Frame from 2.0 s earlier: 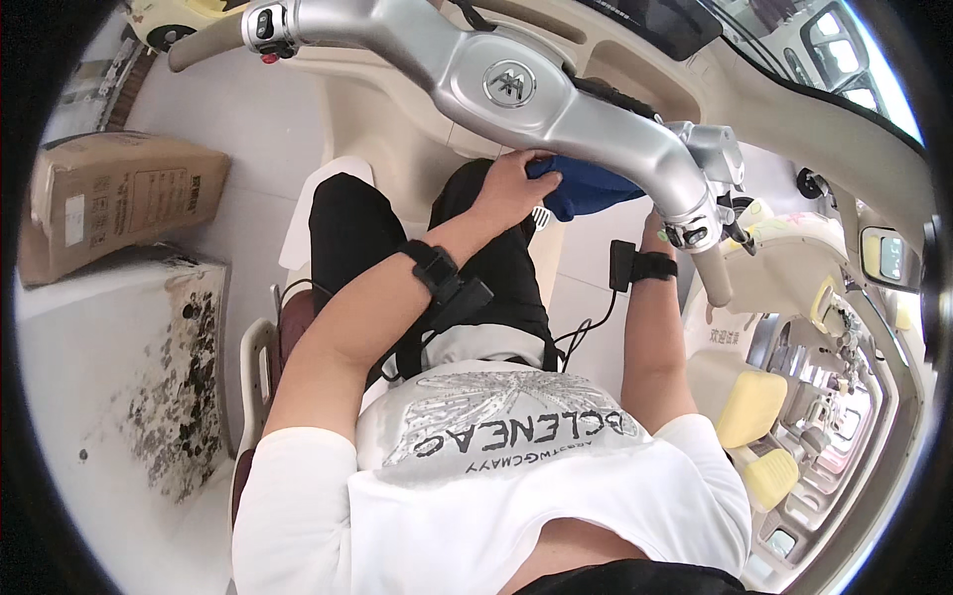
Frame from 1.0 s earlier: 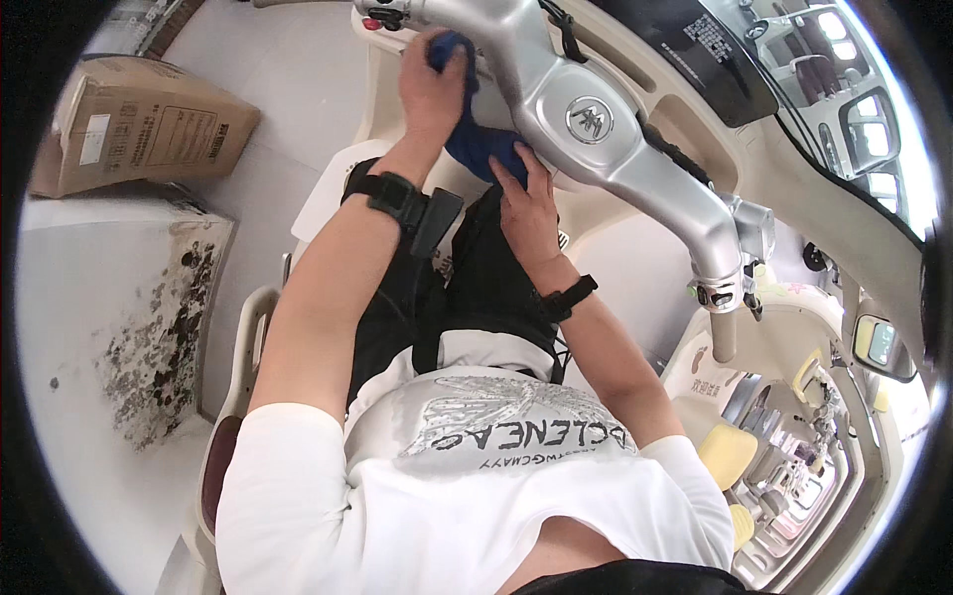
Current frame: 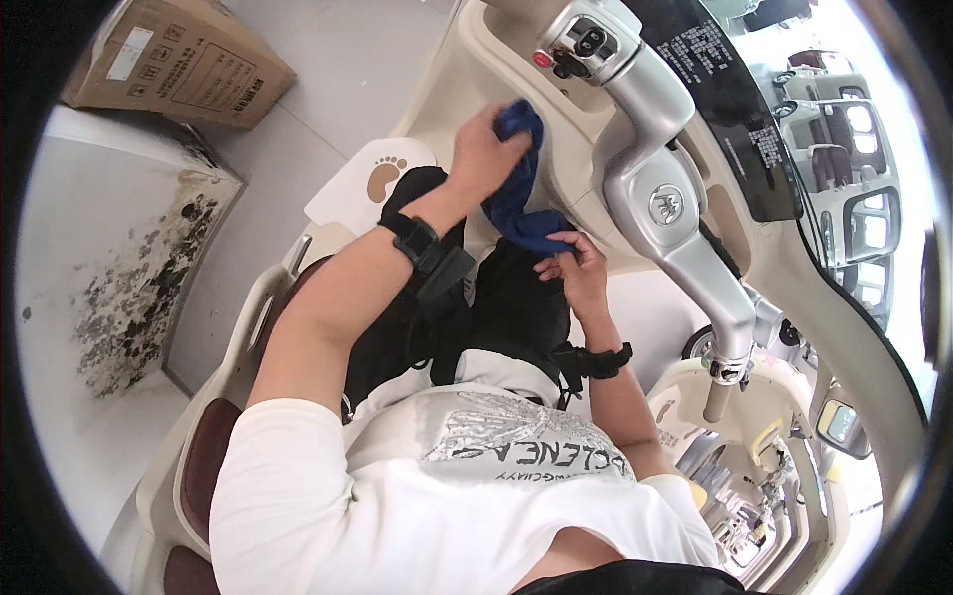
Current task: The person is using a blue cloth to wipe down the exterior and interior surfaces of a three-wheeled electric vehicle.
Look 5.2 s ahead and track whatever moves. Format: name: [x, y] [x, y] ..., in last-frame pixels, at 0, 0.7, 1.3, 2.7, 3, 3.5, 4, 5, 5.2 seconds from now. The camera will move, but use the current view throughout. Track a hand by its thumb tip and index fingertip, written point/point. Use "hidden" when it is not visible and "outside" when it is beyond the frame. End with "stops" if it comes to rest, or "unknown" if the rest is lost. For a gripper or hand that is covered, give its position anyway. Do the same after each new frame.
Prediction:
blue cloth: [512, 193] [497, 87] [485, 169] [522, 101] [558, 52] [605, 52] [536, 95] [553, 123] [582, 107]
left hand: [523, 132]/[514, 112] [486, 40]/[480, 19] [466, 125]/[466, 111] [514, 63]/[496, 47] outside outside [498, 8]/outside [467, 20]/[518, 2] outside
right hand: [556, 249]/[547, 235] [480, 132]/[496, 79] [516, 170]/[524, 160] [521, 150]/[530, 100] [613, 129]/[679, 72] [613, 104]/[667, 69] [547, 178]/[587, 134] [577, 191]/[626, 166] [623, 185]/[660, 161]

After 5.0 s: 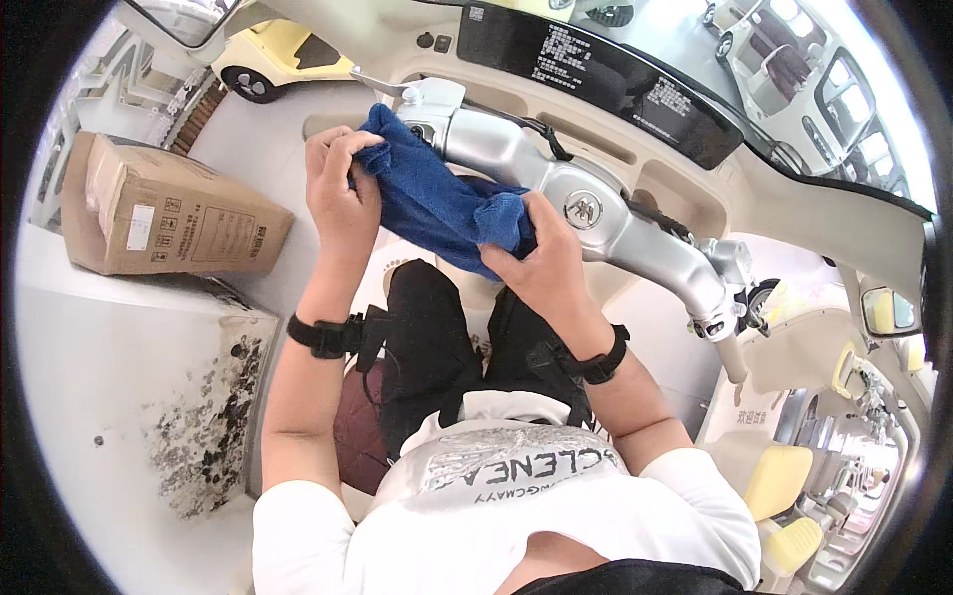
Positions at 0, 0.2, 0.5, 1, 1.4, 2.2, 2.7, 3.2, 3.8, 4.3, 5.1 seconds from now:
blue cloth: [438, 201] [437, 183] [493, 137] [489, 275] [688, 289] [638, 329] [626, 258] [677, 362] [704, 360] [687, 379] [679, 381]
left hand: [351, 159]/[370, 132] [330, 128]/[342, 99] [415, 97]/[439, 75] [442, 234]/[460, 220] [593, 237]/[629, 227] [615, 360]/[632, 311] [580, 314]/[601, 276] [586, 341]/[620, 325] [632, 384]/[655, 366] [627, 396]/[646, 378] [645, 385]/[657, 372]
right hand: [485, 239]/[513, 200] [505, 218]/[531, 182] [525, 155]/[546, 142] [515, 293]/[531, 252] [688, 296]/[738, 273] [640, 356]/[635, 328] [624, 302]/[627, 270] [702, 373]/[727, 352] [718, 359]/[737, 346] [695, 383]/[714, 376] [686, 387]/[701, 377]

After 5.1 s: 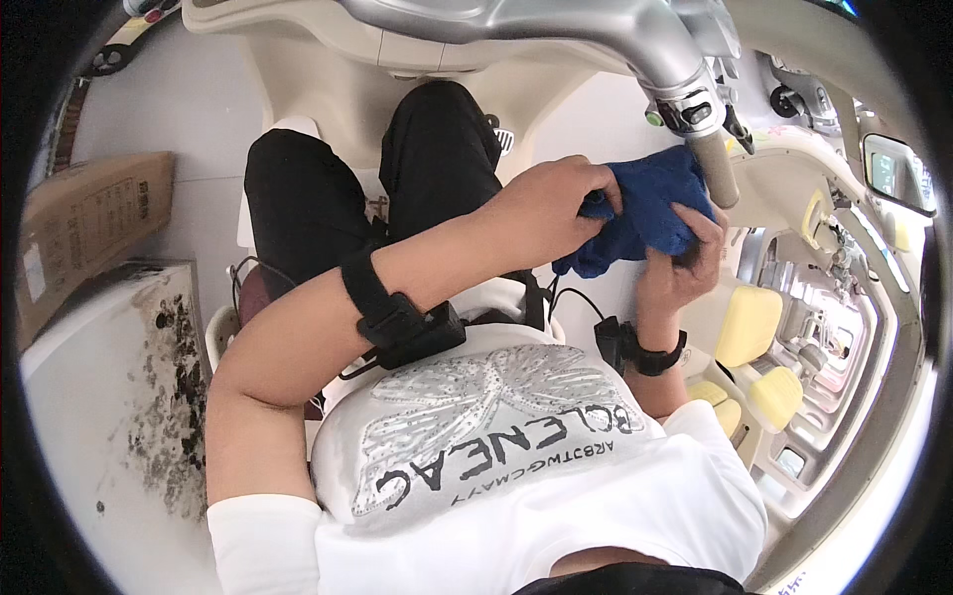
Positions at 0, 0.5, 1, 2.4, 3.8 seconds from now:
blue cloth: [643, 208] [673, 174] [732, 112] [732, 104] [690, 80]
left hand: [593, 217]/[608, 198] [612, 141]/[623, 124] [706, 30]/[734, 11] [700, 83]/[736, 67] [650, 56]/[683, 44]
right hand: [654, 217]/[675, 202] [723, 181]/[748, 173] [740, 147]/[760, 140] [737, 129]/[746, 107] [706, 129]/[724, 111]

